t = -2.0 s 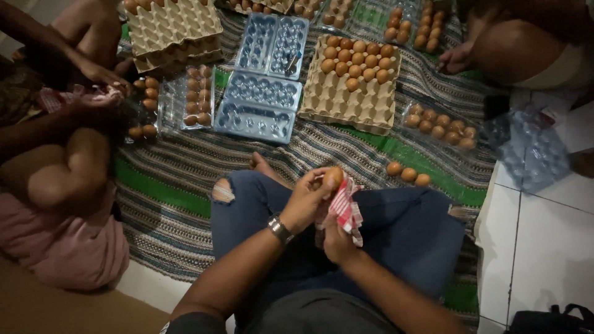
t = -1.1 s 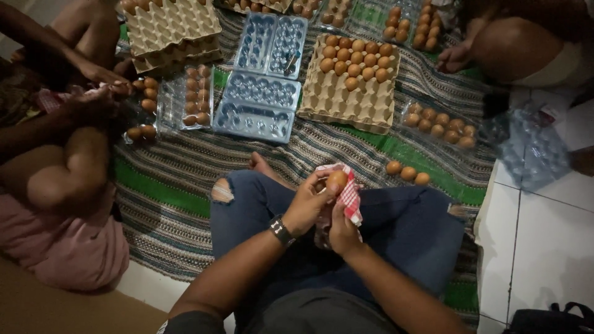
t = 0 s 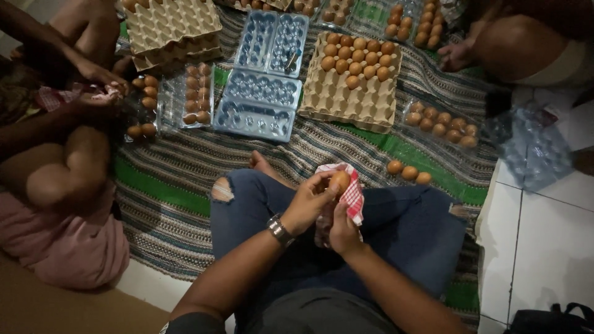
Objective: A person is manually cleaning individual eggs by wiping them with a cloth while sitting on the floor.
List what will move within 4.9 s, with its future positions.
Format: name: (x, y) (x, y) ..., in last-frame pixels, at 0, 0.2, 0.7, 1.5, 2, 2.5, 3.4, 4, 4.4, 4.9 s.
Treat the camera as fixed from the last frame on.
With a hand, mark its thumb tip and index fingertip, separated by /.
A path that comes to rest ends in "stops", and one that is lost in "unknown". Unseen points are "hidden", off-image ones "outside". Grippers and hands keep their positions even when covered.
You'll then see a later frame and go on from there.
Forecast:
brown egg: (340, 181) (335, 176) (337, 178) (332, 175) stops
left hand: (337, 185)/(341, 173) (334, 182)/(337, 170) (335, 183)/(338, 170) (333, 180)/(331, 167) (331, 179)/(330, 166) (334, 181)/(334, 169) (334, 185)/(334, 163) (329, 176)/(330, 158) (332, 174)/(332, 160) (331, 178)/(328, 166)
right hand: (347, 201)/(321, 190) (335, 211)/(331, 186) (338, 208)/(323, 191) (332, 212)/(331, 188) (331, 212)/(333, 187) (335, 211)/(330, 186) (332, 209)/(324, 187) (327, 215)/(324, 189) (333, 212)/(332, 186) (329, 214)/(333, 184)

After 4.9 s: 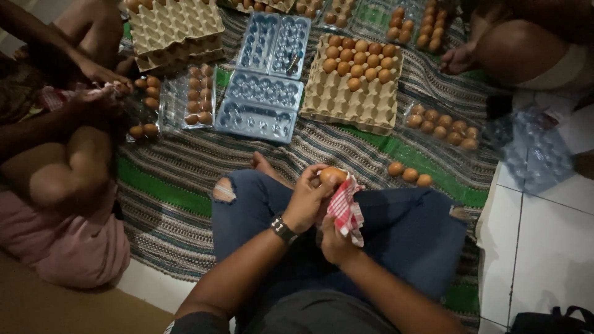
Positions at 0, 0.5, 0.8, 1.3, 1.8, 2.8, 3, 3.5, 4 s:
brown egg: (332, 175) (334, 175) (339, 183) (338, 179) (339, 181) (336, 181) (338, 190) (339, 190) (335, 179)
left hand: (333, 179)/(330, 167) (333, 177)/(335, 168) (341, 187)/(345, 173) (339, 183)/(342, 168) (337, 184)/(340, 171) (341, 192)/(341, 172) (345, 202)/(341, 178) (345, 203)/(335, 168) (336, 187)/(332, 166)
right hand: (331, 215)/(335, 186) (324, 218)/(329, 189) (341, 203)/(334, 181) (348, 200)/(340, 180) (346, 203)/(331, 190) (346, 208)/(338, 190) (357, 199)/(347, 185) (352, 201)/(344, 186) (343, 199)/(334, 196)

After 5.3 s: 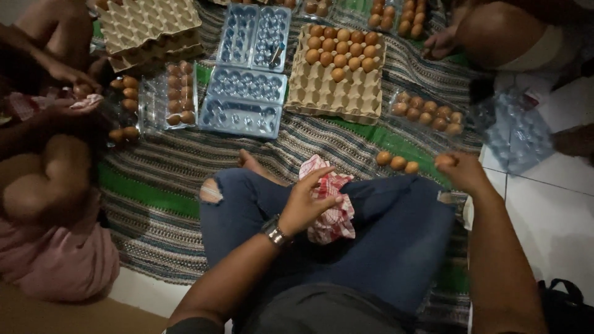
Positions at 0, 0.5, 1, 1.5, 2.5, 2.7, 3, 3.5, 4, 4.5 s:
brown egg: (445, 161) (428, 171) (425, 167) stops
red and white checked cloth: (329, 204) (329, 203) (329, 204) (329, 203) (327, 200) (324, 199) (322, 195) (317, 191) (320, 195) (326, 202)
brown egg: (338, 74) (338, 74) (338, 74) (338, 74) (338, 74) (338, 74) (338, 74) (332, 74) (336, 72) (320, 165)
left hand: (341, 201)/(335, 168) (340, 200)/(334, 168) (339, 198)/(333, 168) (339, 199)/(333, 169) (337, 198)/(332, 169) (335, 195)/(331, 168) (335, 196)/(332, 167) (335, 197)/(331, 170) (330, 188)/(330, 170) (308, 165)/(321, 159)
right hand: (437, 166)/(439, 156) (422, 177)/(423, 162) (421, 175)/(422, 161) (422, 175)/(420, 159) (371, 122)/(371, 109) (349, 100)/(351, 85) (336, 83)/(335, 65) (337, 79)/(334, 70) (334, 78)/(340, 66) (329, 174)/(313, 158)

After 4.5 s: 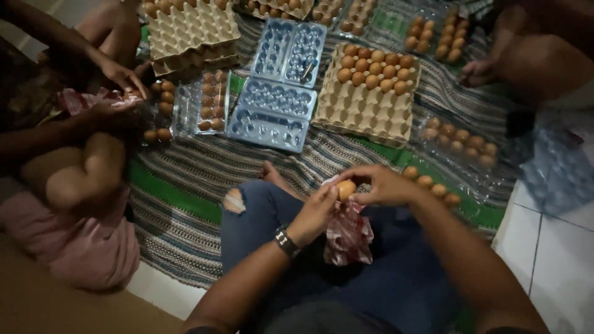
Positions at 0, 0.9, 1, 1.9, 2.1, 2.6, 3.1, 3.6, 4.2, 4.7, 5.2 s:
red and white checked cloth: (348, 227) (349, 229) (352, 225) (351, 205) (342, 205) (341, 199) (343, 204) (343, 206) (344, 204) stops
brown egg: (345, 190) (334, 186) (331, 184) (337, 185) (337, 184) (343, 189) (348, 192) stops
left hand: (333, 188)/(346, 182) (326, 186)/(335, 177) (322, 185)/(332, 173) (332, 191)/(335, 176) (333, 192)/(335, 176) (338, 199)/(342, 181) (344, 202)/(348, 187) (342, 198)/(347, 185) (343, 203)/(349, 187) (345, 207)/(351, 191) (342, 199)/(349, 183)
right hand: (354, 201)/(339, 182) (373, 206)/(370, 207) (390, 197)/(381, 196) (391, 211)/(371, 205) (348, 223)/(347, 194) (346, 228)/(344, 200) (353, 226)/(348, 198) (349, 229)/(346, 200) (347, 233)/(350, 199) (355, 231)/(353, 203) (342, 227)/(343, 207)

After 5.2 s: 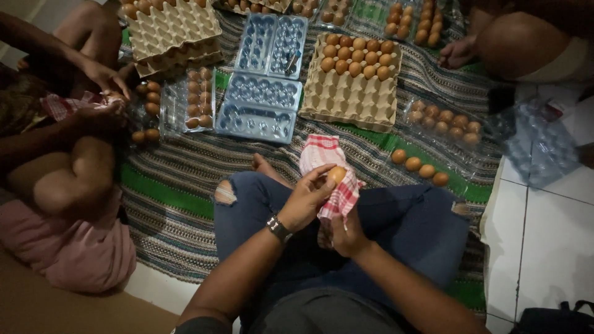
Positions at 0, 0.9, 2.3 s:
left hand: (332, 182)/(337, 166) (339, 193)/(344, 179) (337, 190)/(341, 176)
right hand: (334, 212)/(335, 193) (350, 199)/(336, 179) (341, 205)/(340, 181)

